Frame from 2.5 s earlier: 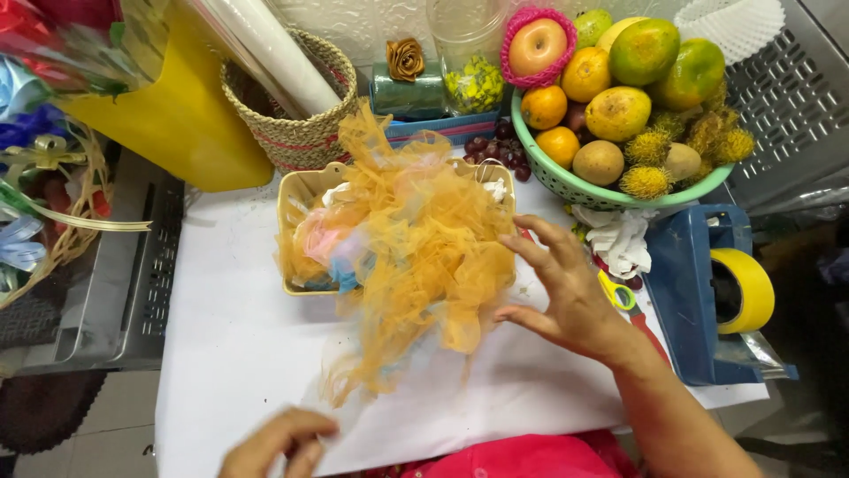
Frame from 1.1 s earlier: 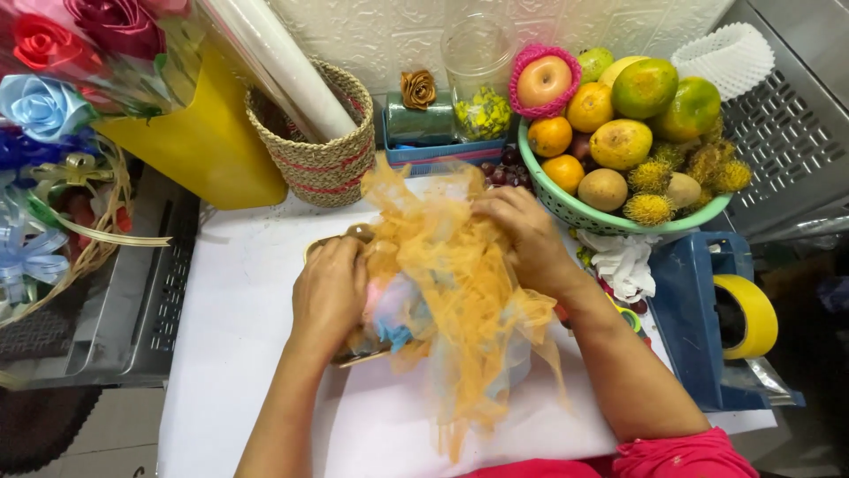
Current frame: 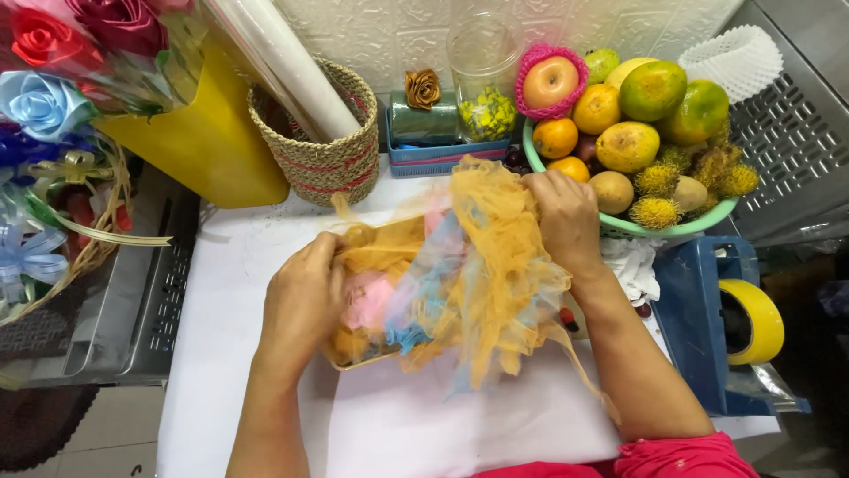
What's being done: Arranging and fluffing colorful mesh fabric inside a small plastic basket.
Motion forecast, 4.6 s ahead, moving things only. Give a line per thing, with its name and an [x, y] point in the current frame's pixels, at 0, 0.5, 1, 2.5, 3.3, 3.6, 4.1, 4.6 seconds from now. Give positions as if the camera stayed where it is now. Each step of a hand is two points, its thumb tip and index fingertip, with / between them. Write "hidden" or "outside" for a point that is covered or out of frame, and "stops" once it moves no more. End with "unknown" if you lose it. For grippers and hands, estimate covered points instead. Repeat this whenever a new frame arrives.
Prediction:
orange, blue and pink mesh fabric bunch: [448, 276] [444, 280] [446, 279] [422, 279] [426, 282] [430, 275] [433, 277] [436, 276]
left hand: [341, 270]/[350, 252] [352, 266]/[355, 265] [390, 274]/[373, 238] [345, 268]/[347, 224] [373, 267]/[376, 241] [427, 307]/[416, 249] [417, 293]/[393, 252] [428, 297]/[384, 243]
right hand: [527, 191]/[515, 183] [490, 227]/[497, 228] [516, 228]/[501, 216] [470, 261]/[470, 238] [421, 294]/[422, 253] [430, 280]/[431, 263] [487, 255]/[458, 213] [482, 268]/[456, 224]

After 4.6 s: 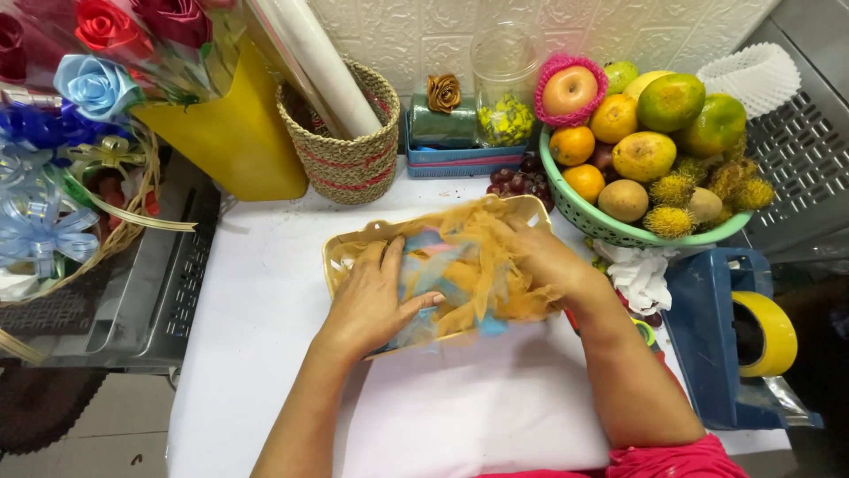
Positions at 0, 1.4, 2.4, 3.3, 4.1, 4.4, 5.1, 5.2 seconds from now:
orange, blue and pink mesh fabric bunch: [451, 274] [435, 265] [436, 264] [431, 265] [433, 264] [433, 258] [426, 263] [425, 263]
small beige plastic basket: [442, 276] [433, 264] stops
left hand: [442, 294]/[400, 240] [444, 316]/[430, 227] [445, 311]/[437, 226] [404, 298]/[400, 233] [377, 276]/[369, 237] [375, 270]/[365, 234] [377, 270]/[371, 248] [377, 273]/[368, 240]
right hand: [495, 268]/[472, 224] [470, 296]/[447, 247] [461, 306]/[441, 251] [486, 295]/[472, 229] [502, 302]/[473, 227] [484, 293]/[482, 204] [432, 294]/[418, 230] [435, 294]/[419, 234]

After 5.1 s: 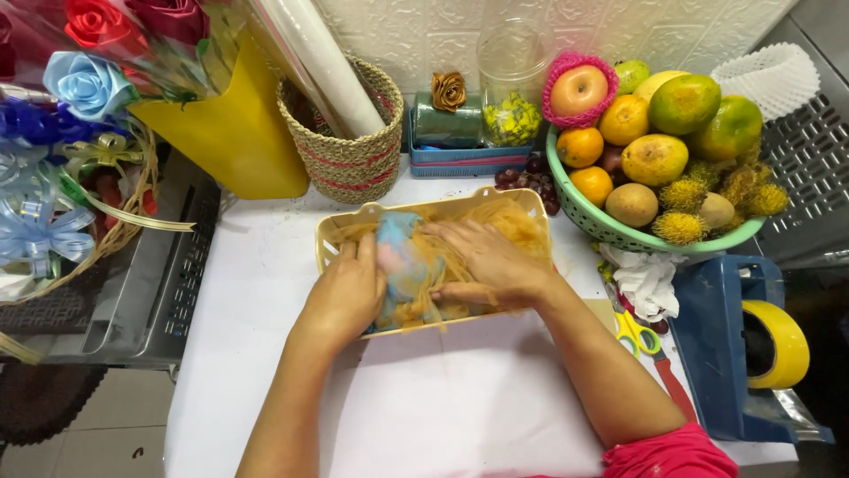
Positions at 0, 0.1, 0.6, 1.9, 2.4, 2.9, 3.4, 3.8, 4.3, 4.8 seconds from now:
left hand: [377, 272]/[371, 249] [376, 276]/[368, 241] [412, 289]/[411, 239] [429, 300]/[426, 256] [403, 262]/[394, 221] [438, 285]/[437, 240] stops
right hand: [432, 298]/[419, 233] [436, 298]/[420, 236] [441, 299]/[429, 236] [445, 262]/[435, 219] [445, 261]/[439, 238] [459, 263]/[450, 230] [518, 281]/[491, 232] [544, 272]/[524, 215] [524, 348]/[531, 314] [514, 343]/[533, 313]

